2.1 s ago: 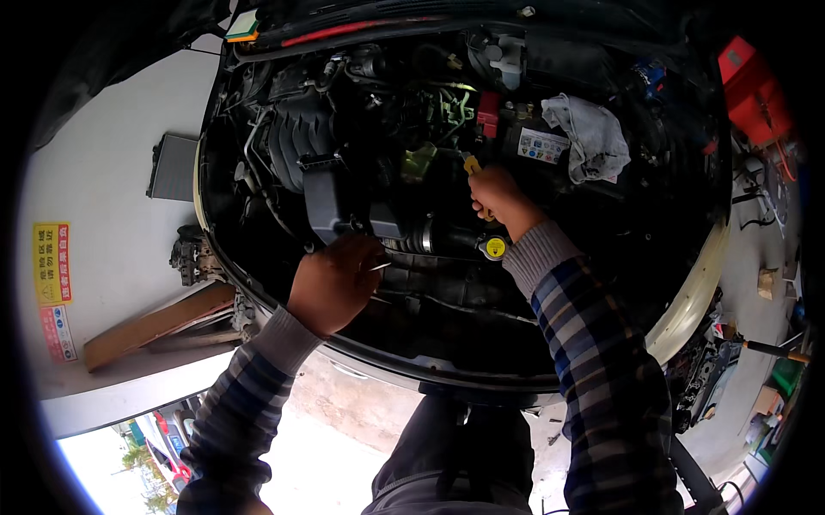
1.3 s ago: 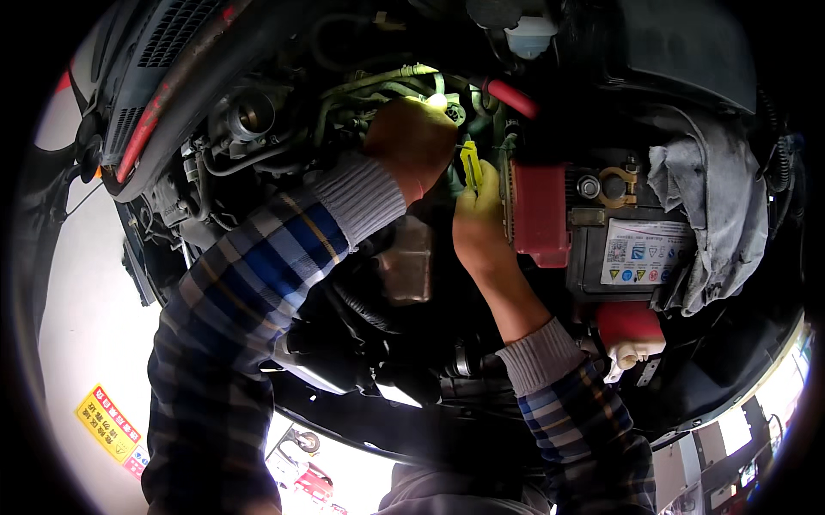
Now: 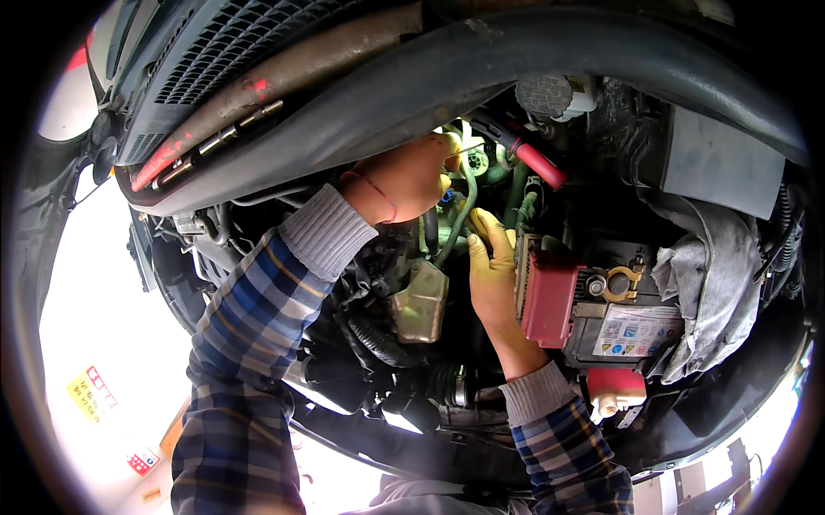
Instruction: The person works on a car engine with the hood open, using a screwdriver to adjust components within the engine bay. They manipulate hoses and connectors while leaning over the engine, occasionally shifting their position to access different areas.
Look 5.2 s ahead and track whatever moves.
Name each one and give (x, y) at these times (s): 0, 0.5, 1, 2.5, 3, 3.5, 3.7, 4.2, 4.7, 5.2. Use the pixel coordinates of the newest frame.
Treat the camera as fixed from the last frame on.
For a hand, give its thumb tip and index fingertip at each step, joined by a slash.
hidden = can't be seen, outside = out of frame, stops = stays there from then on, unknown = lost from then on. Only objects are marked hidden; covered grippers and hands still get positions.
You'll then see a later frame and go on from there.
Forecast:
right hand: (471, 236)/(477, 211) (479, 230)/(480, 201) (470, 211)/(470, 196) (468, 206)/(468, 191) (469, 207)/(472, 186) (467, 209)/(473, 188) (466, 209)/(472, 188) (467, 209)/(472, 190) (467, 211)/(465, 198) (474, 208)/(472, 202)

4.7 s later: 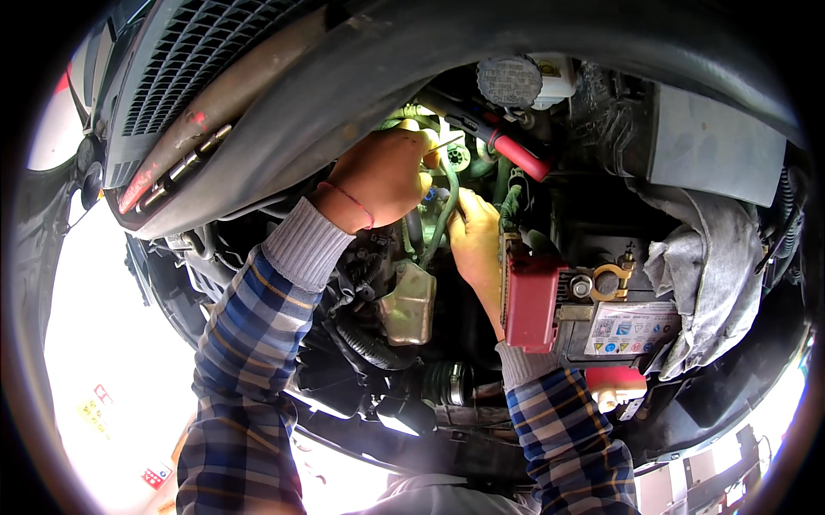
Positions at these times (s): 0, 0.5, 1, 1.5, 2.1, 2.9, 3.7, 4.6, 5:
thin metal screwdriver: (443, 144) (447, 145) (447, 145) (448, 146) (448, 147) (434, 189) (434, 172) (427, 162) hidden
left hand: (420, 174)/(424, 164) (427, 180)/(425, 164) (429, 180)/(428, 163) (431, 177)/(428, 163) (429, 179)/(429, 164) (426, 212)/(430, 181) (432, 199)/(433, 172) (418, 196)/(415, 180) (408, 201)/(405, 181)
right hand: (450, 208)/(448, 195) (457, 205)/(454, 199) (454, 207)/(453, 201) (455, 207)/(454, 199) (459, 200)/(462, 194) (455, 198)/(454, 185) (461, 198)/(461, 188) (463, 200)/(467, 177) (442, 207)/(446, 196)

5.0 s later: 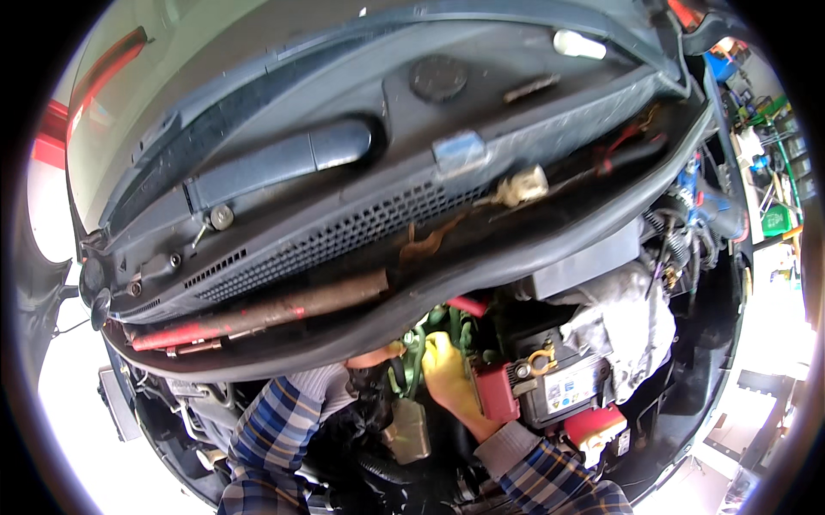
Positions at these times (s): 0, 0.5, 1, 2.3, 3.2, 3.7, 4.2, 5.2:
right hand: (426, 348)/(427, 339) (439, 344)/(440, 334) (438, 342)/(436, 335) (415, 341)/(411, 334) (411, 342)/(409, 337) (412, 346)/(411, 341) (414, 340)/(411, 333) (412, 347)/(418, 343)

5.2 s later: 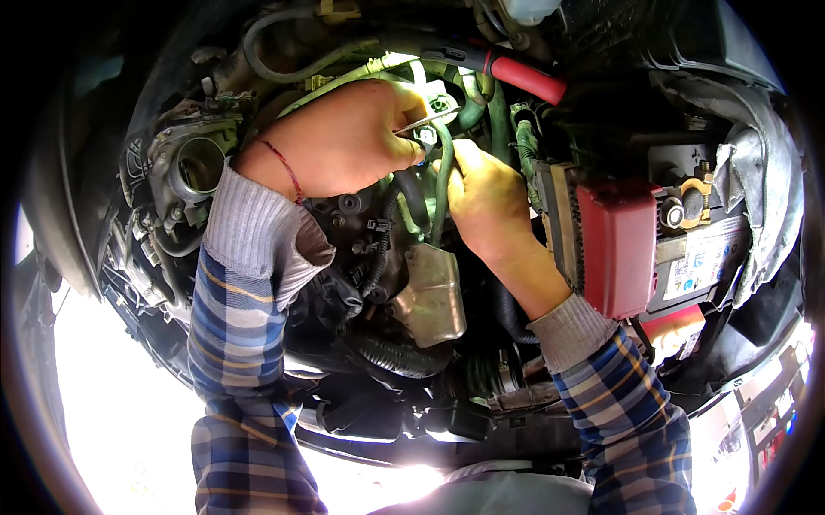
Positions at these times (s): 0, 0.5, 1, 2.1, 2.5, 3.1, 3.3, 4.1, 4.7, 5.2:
right hand: (445, 166)/(453, 161) (450, 158)/(449, 150) (438, 155)/(440, 147) (439, 157)/(448, 152) (449, 164)/(449, 145) (451, 165)/(447, 144) (448, 163)/(444, 145) (450, 165)/(451, 151) (437, 153)/(438, 141) (443, 157)/(434, 148)

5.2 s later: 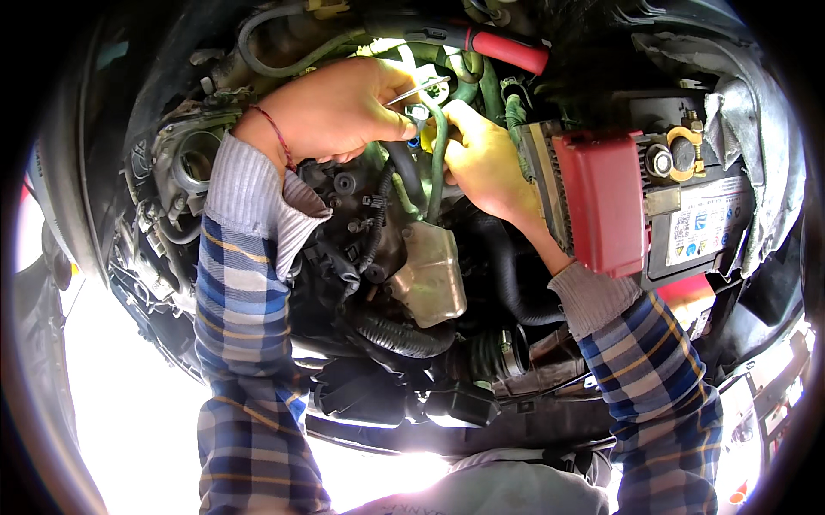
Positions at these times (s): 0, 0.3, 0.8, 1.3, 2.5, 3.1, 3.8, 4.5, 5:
yellow utility knife: (438, 139) (440, 144) (449, 145) (443, 143) (443, 143) (441, 145) (441, 144) (441, 138) (459, 132)
right hand: (439, 134)/(430, 126) (445, 133)/(438, 128) (454, 142)/(451, 129) (448, 144)/(443, 130) (441, 138)/(440, 128) (435, 138)/(430, 131) (448, 141)/(442, 125) (438, 134)/(428, 125) (428, 143)/(448, 110)

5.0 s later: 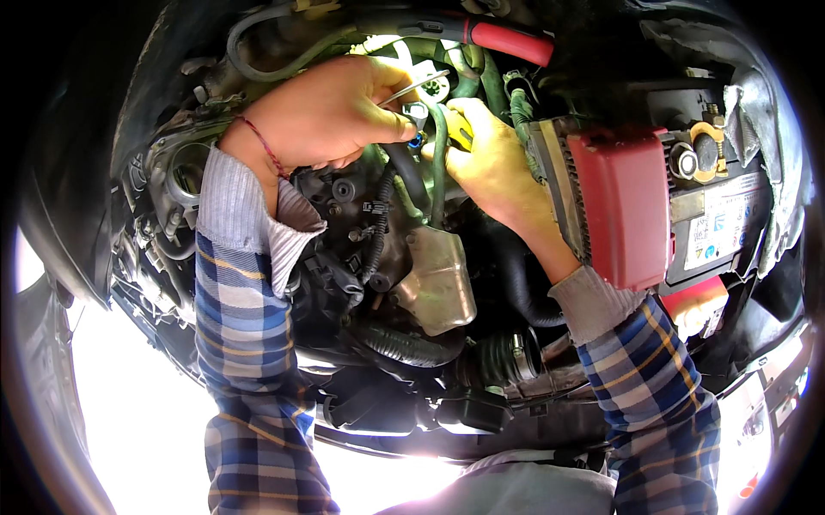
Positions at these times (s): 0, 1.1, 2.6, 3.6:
right hand: (428, 144)/(448, 109) (417, 136)/(425, 110) (460, 147)/(455, 129) (444, 145)/(450, 134)

